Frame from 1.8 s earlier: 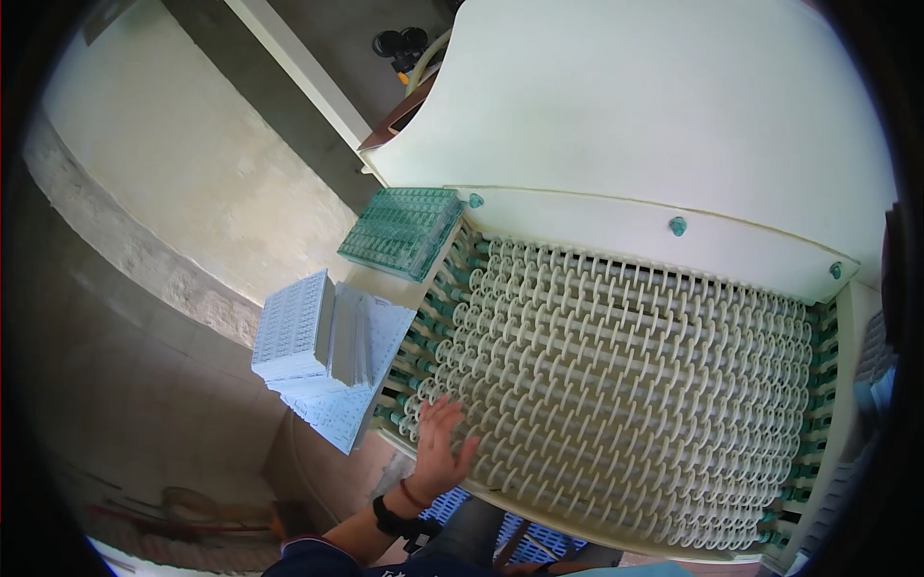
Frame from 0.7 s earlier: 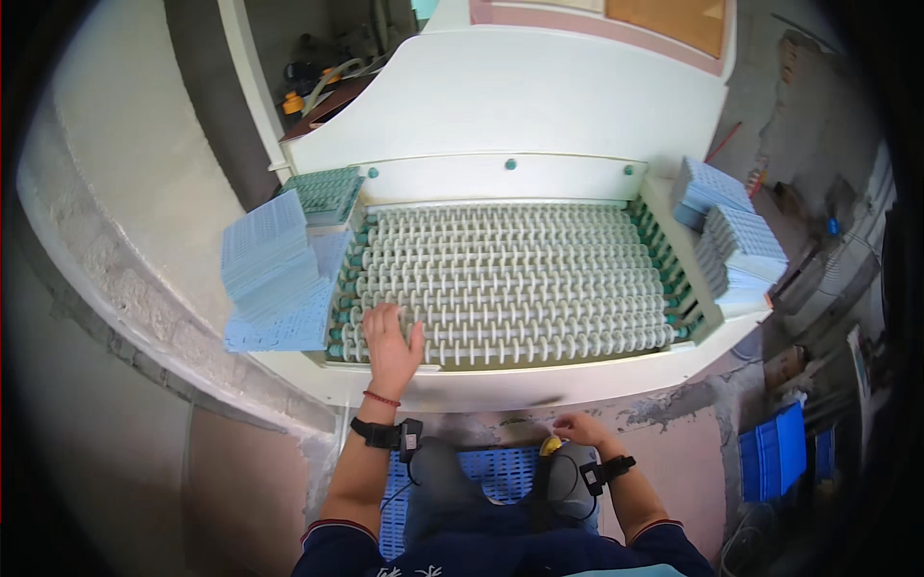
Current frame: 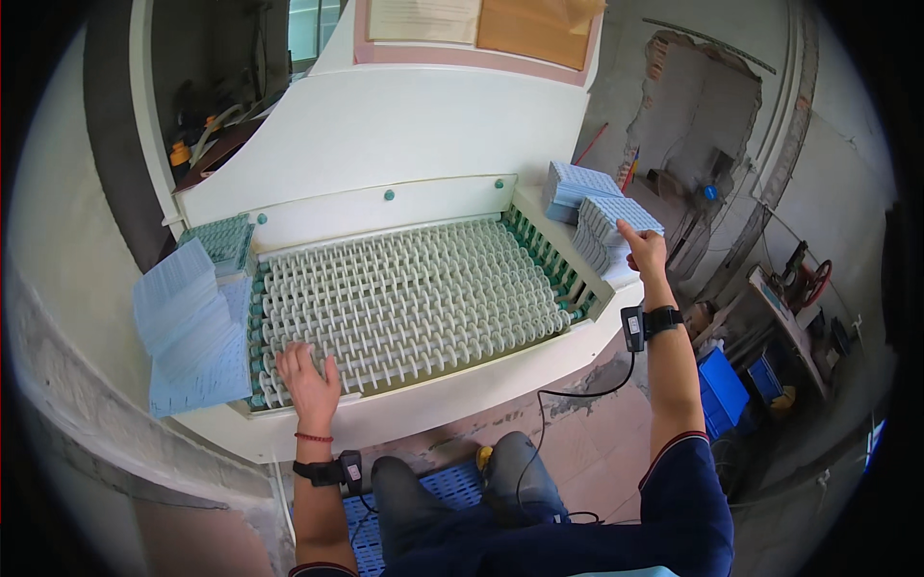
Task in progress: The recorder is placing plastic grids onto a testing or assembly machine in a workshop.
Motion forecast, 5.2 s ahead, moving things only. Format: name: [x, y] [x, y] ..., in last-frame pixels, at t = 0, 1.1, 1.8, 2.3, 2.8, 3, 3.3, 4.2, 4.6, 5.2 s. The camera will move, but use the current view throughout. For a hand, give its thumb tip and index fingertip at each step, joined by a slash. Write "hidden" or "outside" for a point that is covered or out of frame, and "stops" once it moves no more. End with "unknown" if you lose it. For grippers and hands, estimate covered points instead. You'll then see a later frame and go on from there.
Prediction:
light blue grid panel: [624, 215] [570, 291] [366, 407] [383, 402] [394, 402] [393, 403] [362, 410] [292, 395] [298, 323] [298, 323]
light blue grid panel: hidden hidden hidden hidden hidden hidden [398, 395] [359, 376] [362, 305] [362, 305]
left hand: [328, 360]/[310, 349] [338, 380]/[324, 371] [354, 451]/[373, 445] [371, 450]/[382, 449] [372, 457]/[393, 455] [370, 457]/[389, 456] [353, 459]/[371, 456] [271, 430]/[285, 434] [243, 447]/[269, 452] [282, 462]/[301, 467]
right hand: [621, 223]/[632, 242] [608, 334]/[602, 350] [421, 435]/[424, 447] [434, 431]/[435, 439] [441, 433]/[441, 440] [441, 434]/[439, 441] [457, 420]/[453, 425] [421, 392]/[418, 398] [553, 307]/[554, 308] [624, 233]/[649, 234]

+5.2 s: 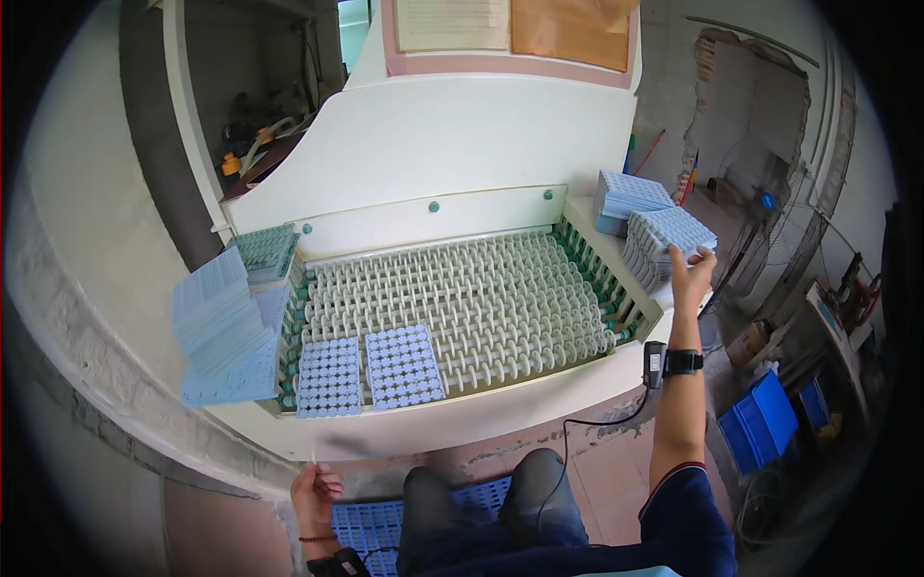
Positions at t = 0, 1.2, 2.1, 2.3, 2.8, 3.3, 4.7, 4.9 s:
light blue grid panel: hidden hidden [420, 382] [467, 328] [425, 279] stops
light blue grid panel: hidden hidden hidden hidden hidden [546, 297] [494, 279] [494, 279]
light blue grid panel: hidden hidden hidden hidden hidden hidden [400, 419] [436, 381]
light blue grid panel: [676, 231] [465, 379] [390, 434] [385, 438] [407, 427] [387, 436] [378, 445] [351, 456]
left hand: [306, 464]/[324, 470] [393, 420]/[437, 413] [378, 460]/[377, 437] [364, 472]/[366, 440] [395, 462]/[388, 432] [375, 466]/[367, 440] [346, 461]/[361, 444] [304, 470]/[328, 454]
right hand: [674, 249]/[700, 250] [510, 406]/[500, 419] [502, 388]/[500, 397] [521, 344]/[521, 352] [463, 437]/[465, 436] [584, 302]/[584, 306] [475, 437]/[472, 444] [501, 415]/[500, 424]

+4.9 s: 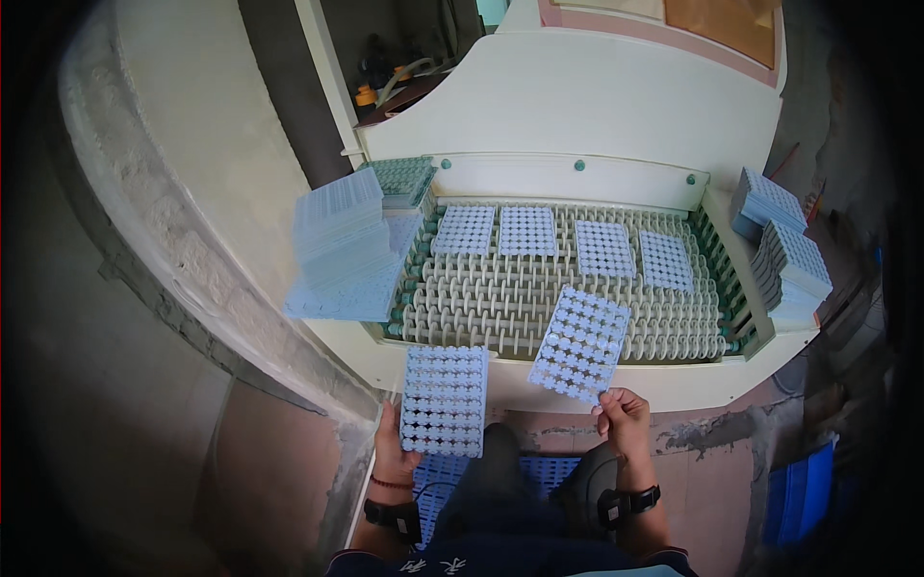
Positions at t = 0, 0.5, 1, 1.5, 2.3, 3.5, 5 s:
light blue grid panel: [580, 343] [471, 333] [481, 222] stops
light blue grid panel: hidden hidden hidden [494, 348] [537, 319] [549, 234] [549, 234]
light blue grid panel: [443, 400] [410, 410] [421, 396] [427, 394] [438, 390] [497, 393] [439, 341]
left hand: [391, 402]/[420, 392] [374, 418]/[397, 409] [404, 416]/[414, 399] [421, 414]/[425, 397] [424, 401]/[435, 387] [460, 407]/[470, 394] [419, 339]/[426, 332]
right hand: [604, 396]/[599, 405] [511, 369]/[506, 375] [499, 404]/[494, 407] [546, 379]/[542, 385] [582, 348]/[581, 351] [543, 428]/[540, 433] [559, 384]/[557, 392]

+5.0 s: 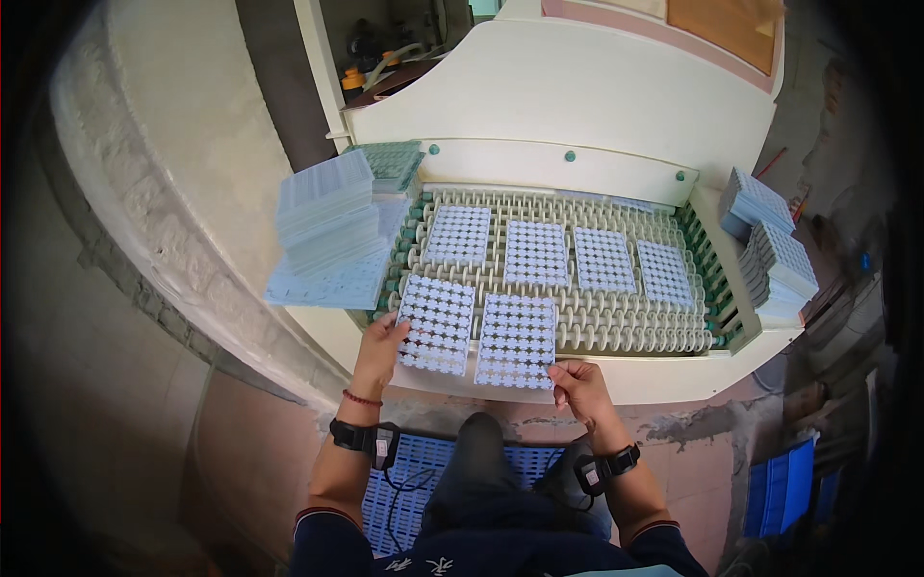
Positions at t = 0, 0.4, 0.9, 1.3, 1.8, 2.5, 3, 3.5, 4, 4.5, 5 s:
light blue grid panel: [435, 325] [446, 310] [444, 234] stops
light blue grid panel: [515, 340] [530, 327] [519, 245] stops
light blue grid panel: hidden hidden hidden hidden hidden hidden hidden [585, 295] [590, 266] stops
light blue grid panel: hidden hidden hidden hidden hidden hidden hidden hidden hidden [654, 284] [636, 235]
light blue grid panel: hidden hidden hidden [787, 253] [788, 256] [603, 323] [494, 373] [475, 383] [483, 379] [471, 388] [471, 391]
left hand: [407, 325]/[413, 318] [447, 348]/[429, 315] [422, 348]/[408, 321] [415, 378]/[406, 359] [411, 388]/[407, 377] [468, 378]/[509, 374] [467, 401]/[479, 374] [451, 411]/[455, 382] [467, 411]/[467, 384] [450, 412]/[452, 388] [432, 400]/[454, 389]
right hand: [548, 371]/[545, 379] [561, 360]/[556, 372] [748, 313]/[754, 316] [772, 263]/[792, 273] [798, 271]/[789, 282] [637, 367]/[626, 373] [547, 401]/[541, 406] [622, 331]/[618, 340] [553, 396]/[554, 398] [683, 318]/[677, 330] [644, 354]/[642, 359]

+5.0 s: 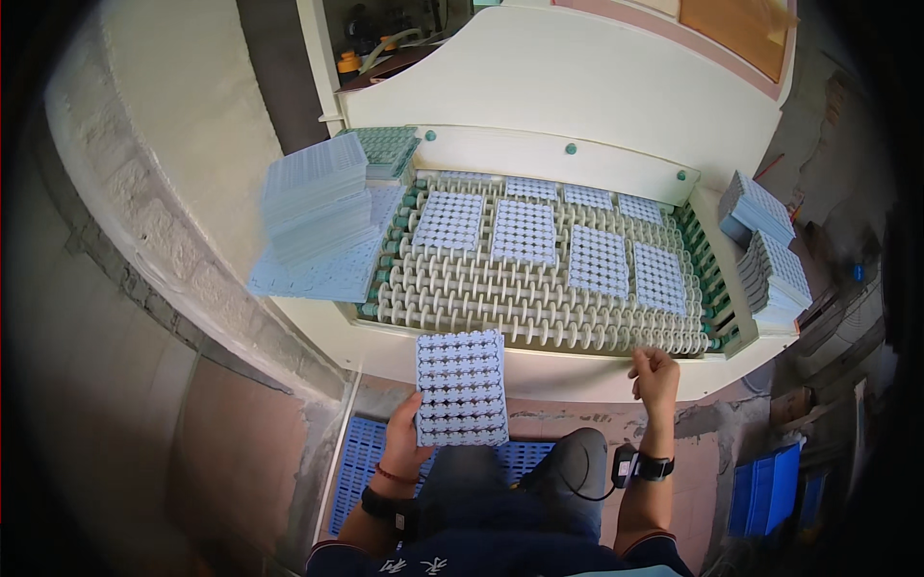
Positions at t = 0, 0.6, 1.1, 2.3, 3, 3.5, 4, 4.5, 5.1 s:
light blue grid panel: hidden hidden hidden [408, 307] [440, 244] stops
light blue grid panel: hidden hidden hidden [450, 313] [511, 249] stops
light blue grid panel: hidden hidden hidden hidden hidden [604, 303] [590, 270] stops
light blue grid panel: hidden hidden hidden hidden hidden hidden hidden [589, 310] [647, 272]
light blue grid panel: [461, 388] [458, 392] [449, 390] [375, 405] [455, 379] [440, 392] [458, 385] [440, 386] [441, 392]
left hand: [419, 397]/[442, 385] [426, 403]/[441, 389] [425, 401]/[435, 386] [338, 415]/[361, 404] [415, 390]/[427, 379] [399, 399]/[417, 389] [430, 400]/[438, 384] [414, 402]/[420, 386] [391, 398]/[416, 391]
right hand: [637, 352]/[634, 357] [502, 418]/[506, 424] [500, 413]/[500, 417] [502, 326]/[500, 335] [516, 391]/[513, 395] [636, 326]/[639, 327] [505, 411]/[506, 413] [632, 337]/[628, 343] [624, 344]/[626, 341]

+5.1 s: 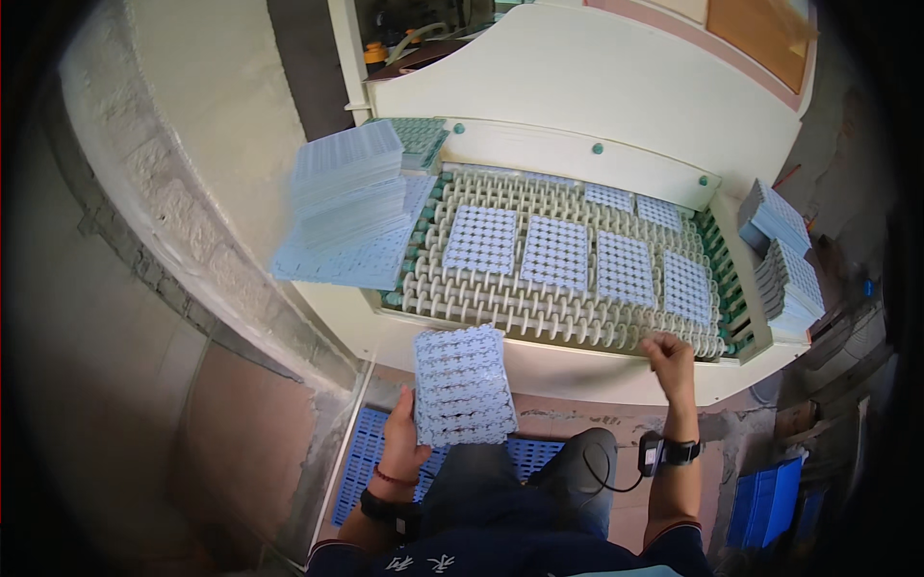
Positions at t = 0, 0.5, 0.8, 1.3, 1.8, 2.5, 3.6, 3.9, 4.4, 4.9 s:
light blue grid panel: [463, 385] [472, 374] [474, 365] [449, 307] [452, 292] [476, 261] stops
light blue grid panel: hidden hidden hidden [500, 316] [525, 306] [534, 287] [549, 250] stops
light blue grid panel: hidden hidden hidden [549, 319] [657, 319] [720, 283] stops
left hand: [410, 390]/[434, 384] [433, 382]/[451, 372] [439, 370]/[456, 363] [419, 306]/[405, 291] [456, 326]/[443, 298] [546, 356]/[547, 318] [530, 300]/[518, 279] [532, 299]/[519, 280] [531, 301]/[516, 285] [537, 302]/[519, 290]
right hand: [642, 344]/[644, 341] [520, 411]/[517, 411] [524, 403]/[523, 403] [586, 348]/[582, 356] [685, 353]/[679, 361] [705, 379]/[701, 385] [636, 385]/[630, 392] [637, 383]/[631, 390] [731, 352]/[734, 356] [783, 288]/[802, 301]

